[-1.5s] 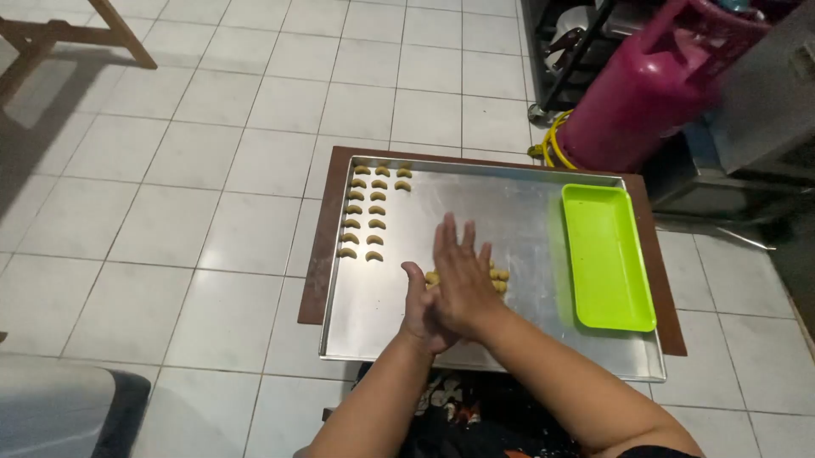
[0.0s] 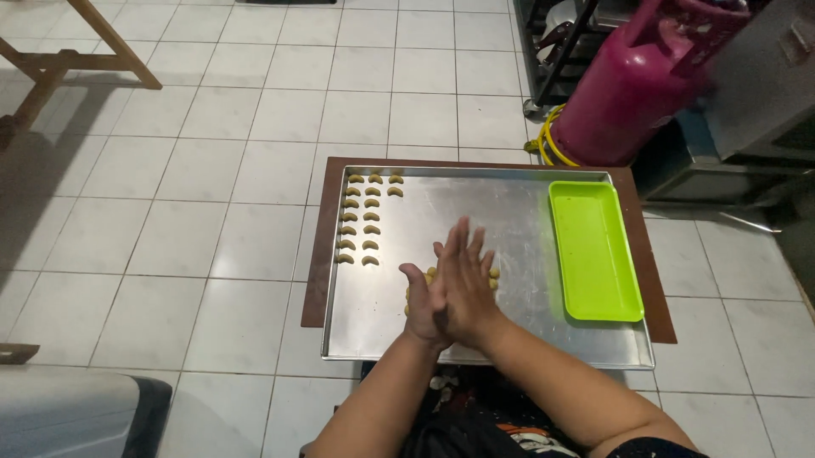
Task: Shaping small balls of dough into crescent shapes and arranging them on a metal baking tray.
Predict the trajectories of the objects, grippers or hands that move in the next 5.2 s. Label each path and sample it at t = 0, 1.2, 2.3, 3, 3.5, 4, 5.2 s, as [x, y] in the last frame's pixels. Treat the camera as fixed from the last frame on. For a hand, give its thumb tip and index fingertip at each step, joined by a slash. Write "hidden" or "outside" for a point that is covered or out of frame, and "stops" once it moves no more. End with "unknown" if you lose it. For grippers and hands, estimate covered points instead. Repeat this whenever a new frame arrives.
yellow dough piece: hidden [436, 297] [409, 215] [395, 202] stops
left hand: [396, 272]/[447, 243] [382, 270]/[428, 255] [379, 284]/[397, 273] [383, 283]/[394, 278] [389, 283]/[396, 275] [387, 281]/[396, 276] [379, 273]/[423, 265]
right hand: [428, 296]/[456, 229] [433, 306]/[432, 286] [413, 220]/[416, 218] [400, 208]/[406, 201] [408, 196]/[413, 196] [406, 197]/[411, 193] [404, 314]/[402, 302]

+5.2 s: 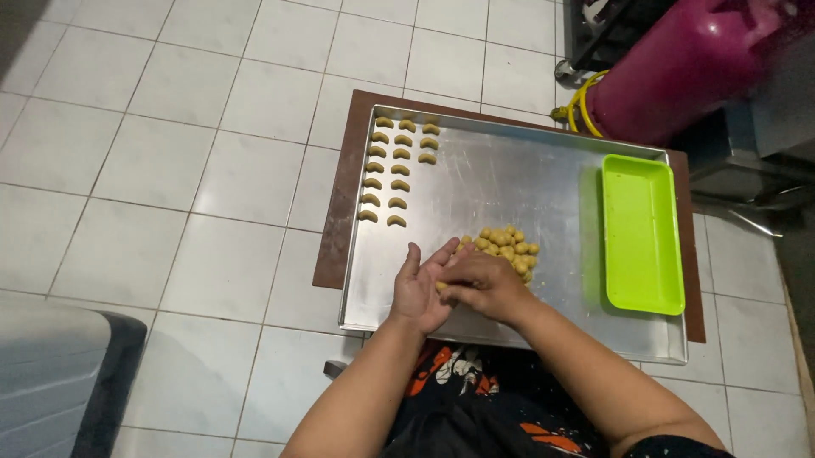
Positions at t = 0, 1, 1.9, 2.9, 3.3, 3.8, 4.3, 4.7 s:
yellow dough piece: [442, 286] hidden hidden [429, 282] [428, 282] [433, 280] [435, 248] [434, 176]
left hand: [411, 241]/[458, 237] [391, 254]/[423, 211] [376, 258]/[425, 234] [376, 252]/[443, 239] [374, 250]/[433, 234] [402, 248]/[429, 236] [393, 239]/[424, 238] [416, 250]/[427, 248]
right hand: [439, 292]/[438, 279] [414, 287]/[433, 224] [422, 259]/[452, 199] [464, 244]/[445, 202] [432, 291]/[432, 275] [434, 292]/[433, 275] [439, 256]/[439, 240] [439, 183]/[439, 174]

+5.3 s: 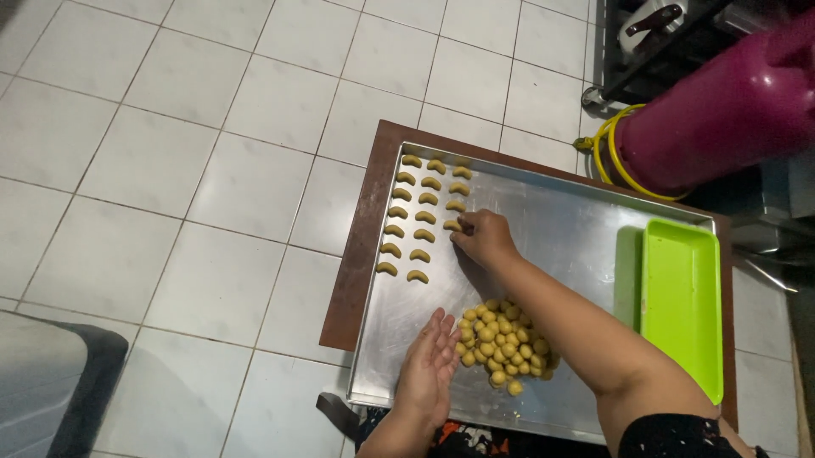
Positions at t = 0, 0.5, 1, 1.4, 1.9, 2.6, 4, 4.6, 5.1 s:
left hand: [430, 323]/[441, 311] [431, 322]/[440, 309] [441, 315]/[464, 301] [445, 313]/[478, 298] [408, 316]/[486, 309] [411, 327]/[513, 328] [401, 337]/[486, 295] [401, 327]/[475, 295] [401, 334]/[479, 297]
right hand: [452, 235]/[457, 222] [448, 242]/[462, 238] [551, 353]/[546, 323] [549, 335]/[549, 313] [444, 368]/[425, 309] [434, 352]/[479, 278] [440, 414]/[464, 307] [454, 328]/[493, 273] [447, 346]/[479, 279]

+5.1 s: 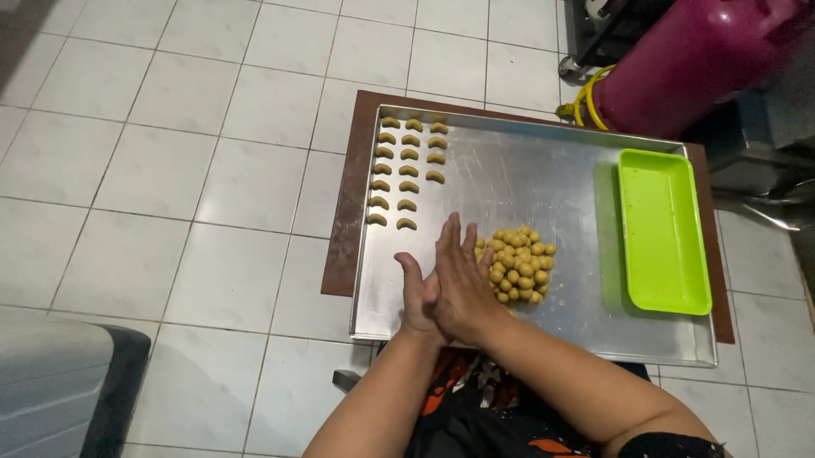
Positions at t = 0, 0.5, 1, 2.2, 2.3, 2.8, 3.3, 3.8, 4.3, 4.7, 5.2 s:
yellow dough piece: hidden [445, 283] [453, 285] [448, 195] [443, 192] [435, 191] stops
left hand: [388, 250]/[458, 215] [383, 252]/[447, 238] [429, 247]/[450, 242] [424, 249]/[426, 249] [421, 255]/[425, 248] [420, 258]/[426, 250] [416, 256]/[424, 249] [415, 254]/[423, 247] [430, 248]/[441, 242] [431, 248]/[457, 241] [389, 245]/[466, 231]
right hand: [430, 255]/[457, 203] [445, 305]/[451, 270] [453, 288]/[451, 275] [453, 202]/[455, 192] [446, 197]/[448, 190] [441, 197]/[440, 193] [456, 187]/[447, 189] [455, 187]/[455, 186] [515, 270]/[509, 254] [500, 268]/[498, 239] [415, 339]/[406, 254]

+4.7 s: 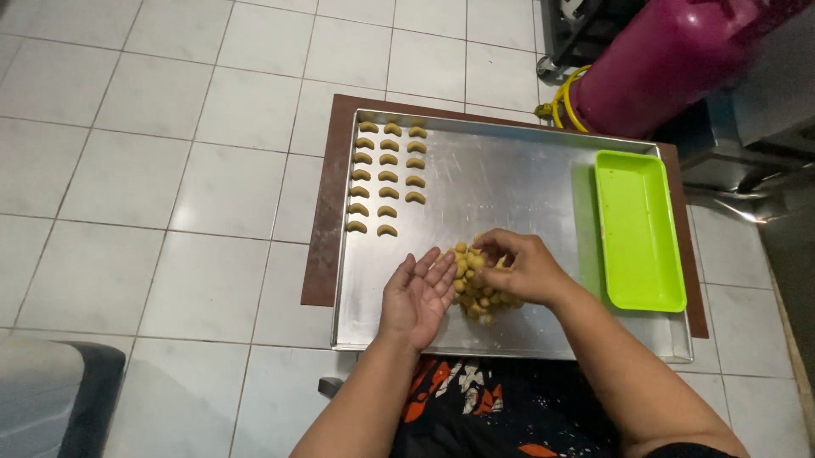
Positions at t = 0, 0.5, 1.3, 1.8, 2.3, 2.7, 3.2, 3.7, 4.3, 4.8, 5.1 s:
yellow dough piece: [478, 263] hidden hidden hidden hidden hidden hidden hidden [418, 296] stops
left hand: [410, 256]/[436, 247] [367, 256]/[444, 239] [389, 388]/[386, 274] [350, 257]/[429, 228] [373, 267]/[437, 236] [370, 273]/[435, 240] [359, 264]/[444, 223] [367, 269]/[429, 260] [371, 261]/[432, 238] [396, 255]/[418, 238] [390, 257]/[419, 239]
right hand: [479, 274]/[476, 245] [394, 351]/[384, 263] [421, 272]/[438, 217] [417, 282]/[434, 224] [417, 259]/[444, 200] [420, 261]/[448, 199] [400, 335]/[414, 248] [406, 283]/[426, 227] [426, 302]/[425, 284] [422, 300]/[422, 285] [420, 298]/[419, 286]

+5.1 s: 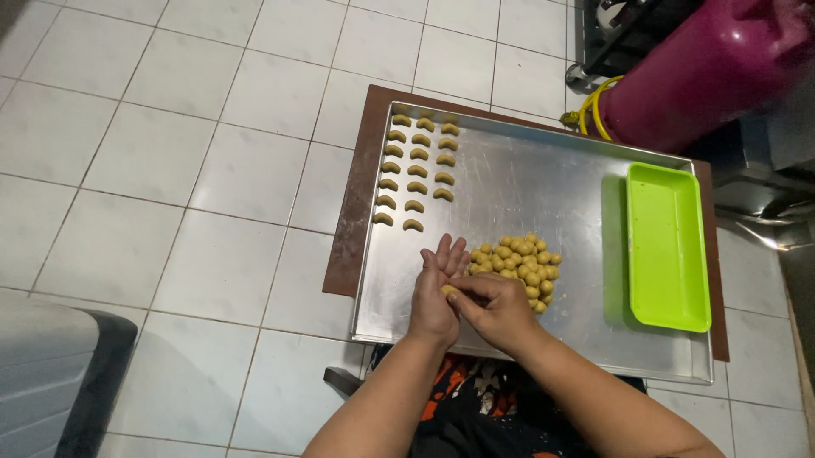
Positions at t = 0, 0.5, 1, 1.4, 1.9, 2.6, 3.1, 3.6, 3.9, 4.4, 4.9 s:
yellow dough piece: [450, 291] [452, 217] [443, 212] stops
left hand: [418, 252]/[446, 236] [408, 253]/[411, 247] [411, 256]/[412, 251] [410, 255]/[413, 250] [418, 249]/[432, 245] [404, 247]/[469, 242] [400, 259]/[467, 236] [404, 257]/[475, 240] [394, 251]/[479, 228] [473, 277]/[564, 276] [547, 275]/[615, 257]
right hand: [445, 295]/[445, 283] [455, 220]/[459, 212] [449, 214]/[451, 207] [459, 215]/[461, 204] [489, 287]/[475, 271] [426, 315]/[415, 246] [418, 330]/[445, 251] [451, 278]/[483, 210] [442, 296]/[467, 237] [516, 292]/[544, 232] [575, 363]/[612, 264]

